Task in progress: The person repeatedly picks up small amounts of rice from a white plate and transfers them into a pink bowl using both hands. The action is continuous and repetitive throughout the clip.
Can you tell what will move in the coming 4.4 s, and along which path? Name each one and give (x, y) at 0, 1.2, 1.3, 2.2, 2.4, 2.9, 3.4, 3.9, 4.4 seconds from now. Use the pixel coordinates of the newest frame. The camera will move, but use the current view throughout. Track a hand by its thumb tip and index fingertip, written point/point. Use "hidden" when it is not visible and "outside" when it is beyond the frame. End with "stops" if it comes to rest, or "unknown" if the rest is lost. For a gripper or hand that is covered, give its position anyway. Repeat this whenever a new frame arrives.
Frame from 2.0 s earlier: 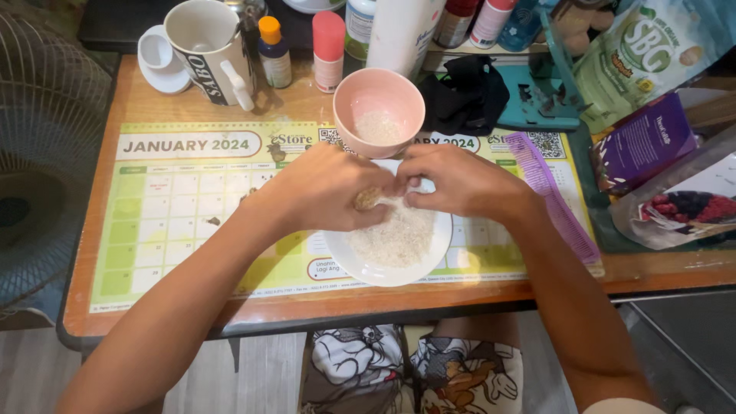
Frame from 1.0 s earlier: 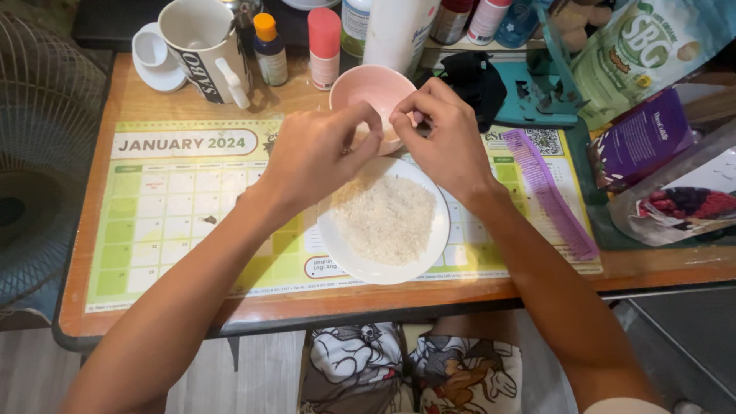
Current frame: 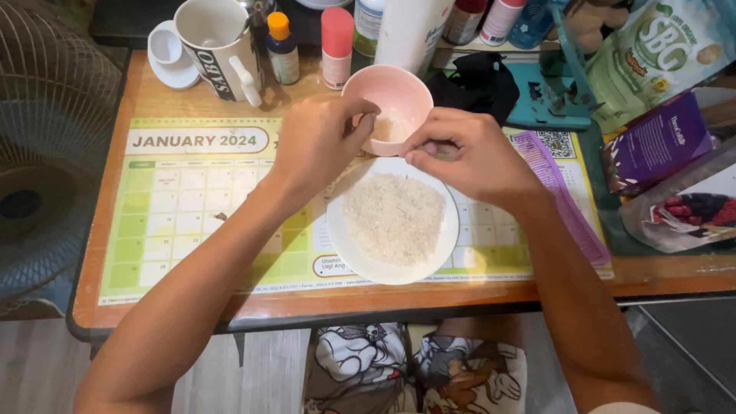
pinch of white rice: hidden hidden hidden (389, 207) (390, 194) (385, 111) (375, 112) (369, 114) (370, 117)
left hand: (370, 120)/(375, 109) (369, 111)/(360, 116) stops
right hand: (412, 159)/(410, 150) (398, 248)/(369, 200) (393, 247)/(371, 214) (397, 209)/(391, 201) (398, 195)/(389, 186) (394, 113)/(385, 99) (379, 110)/(378, 97) (378, 116)/(379, 107) (377, 121)/(384, 109)

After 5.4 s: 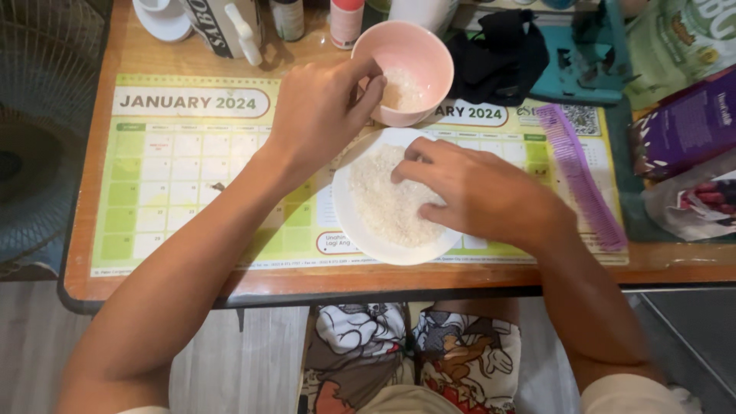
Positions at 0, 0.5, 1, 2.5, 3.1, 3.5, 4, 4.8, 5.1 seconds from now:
pinch of white rice: hidden (408, 189) (406, 185) (390, 81) (397, 81) stops
right hand: (424, 214)/(400, 180) (417, 194)/(410, 186) (413, 189)/(414, 180) (400, 83)/(401, 73) (405, 84)/(402, 72) (401, 77)/(406, 69) (416, 79)/(400, 64) (405, 86)/(413, 71) (405, 82)/(397, 67)

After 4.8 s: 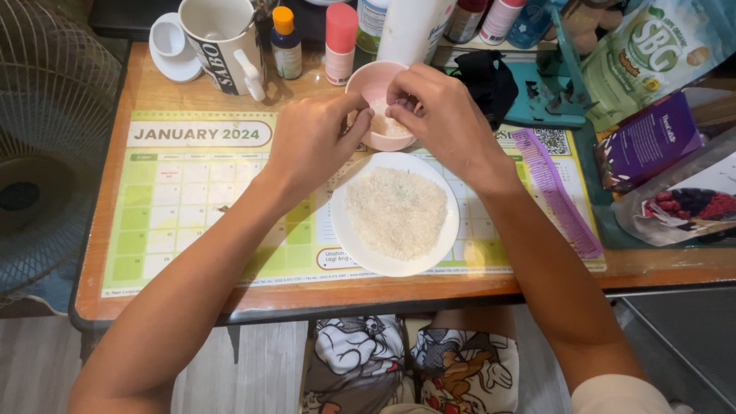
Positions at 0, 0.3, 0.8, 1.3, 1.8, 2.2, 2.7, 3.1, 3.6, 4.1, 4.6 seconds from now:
pinch of white rice: hidden hidden hidden hidden (388, 212) (391, 208) (392, 189) (387, 109) (380, 105) stops
right hand: (391, 113)/(397, 101) (391, 110)/(383, 98) (393, 107)/(384, 97) (403, 194)/(389, 180) (399, 221)/(387, 206) (396, 212)/(394, 206) (398, 192)/(392, 182) (398, 111)/(387, 95) (387, 106)/(385, 96) (383, 106)/(386, 102) (384, 102)/(386, 91)

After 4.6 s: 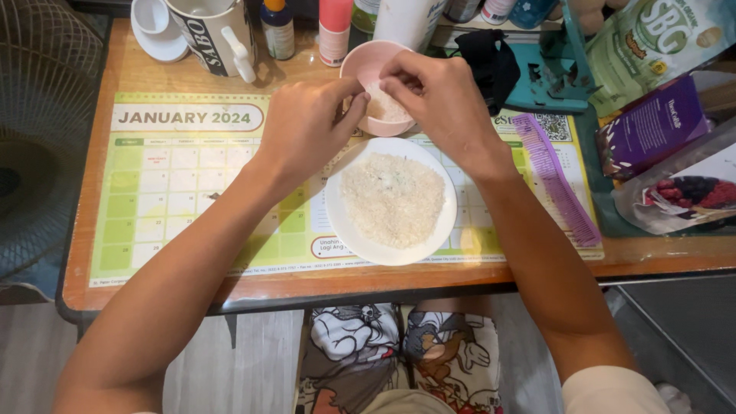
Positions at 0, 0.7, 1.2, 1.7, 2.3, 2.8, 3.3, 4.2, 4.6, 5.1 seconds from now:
right hand: (384, 83)/(386, 71) (381, 89)/(381, 80) (382, 85)/(380, 76) (375, 92)/(383, 82) (388, 87)/(386, 79) (393, 84)/(380, 72) (382, 90)/(374, 74) (405, 177)/(383, 159) (388, 198)/(369, 168) (390, 201)/(384, 187)

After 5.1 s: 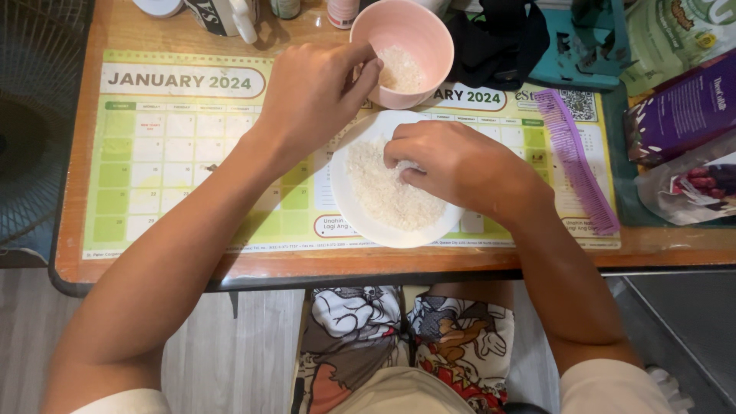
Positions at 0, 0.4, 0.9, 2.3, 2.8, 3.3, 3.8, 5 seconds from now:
pinch of white rice: (397, 171) (396, 172) (407, 158) (399, 51) (395, 46) (400, 47) (395, 46) hidden
right hand: (402, 179)/(396, 164) (402, 178)/(400, 169) (415, 163)/(412, 153) (403, 51)/(395, 36) (401, 49)/(402, 42) (405, 56)/(408, 36) (402, 50)/(407, 40) (394, 159)/(378, 150)

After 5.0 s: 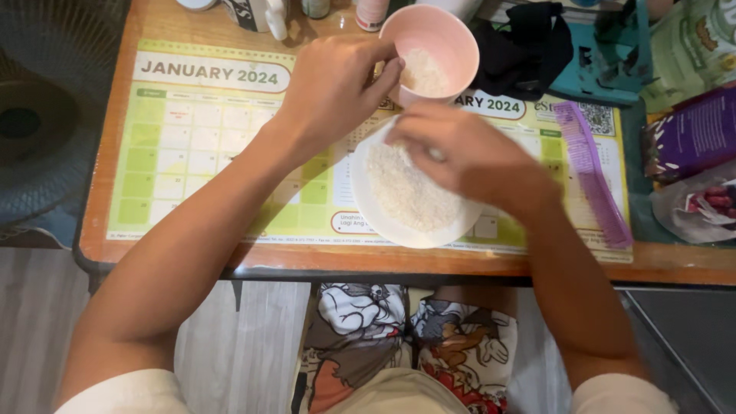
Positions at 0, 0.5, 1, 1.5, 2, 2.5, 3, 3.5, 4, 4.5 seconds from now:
pinch of white rice: hidden (392, 175) (403, 171) (412, 158) (426, 53) (415, 54) (422, 42) (430, 47) (441, 47) (438, 45)
right hand: (410, 156)/(395, 147) (407, 185)/(388, 170) (412, 177)/(409, 171) (420, 164)/(416, 155) (437, 54)/(428, 38) (420, 58)/(423, 44) (428, 47)/(428, 36) (436, 51)/(435, 37) (446, 47)/(440, 35) (453, 40)/(440, 28)

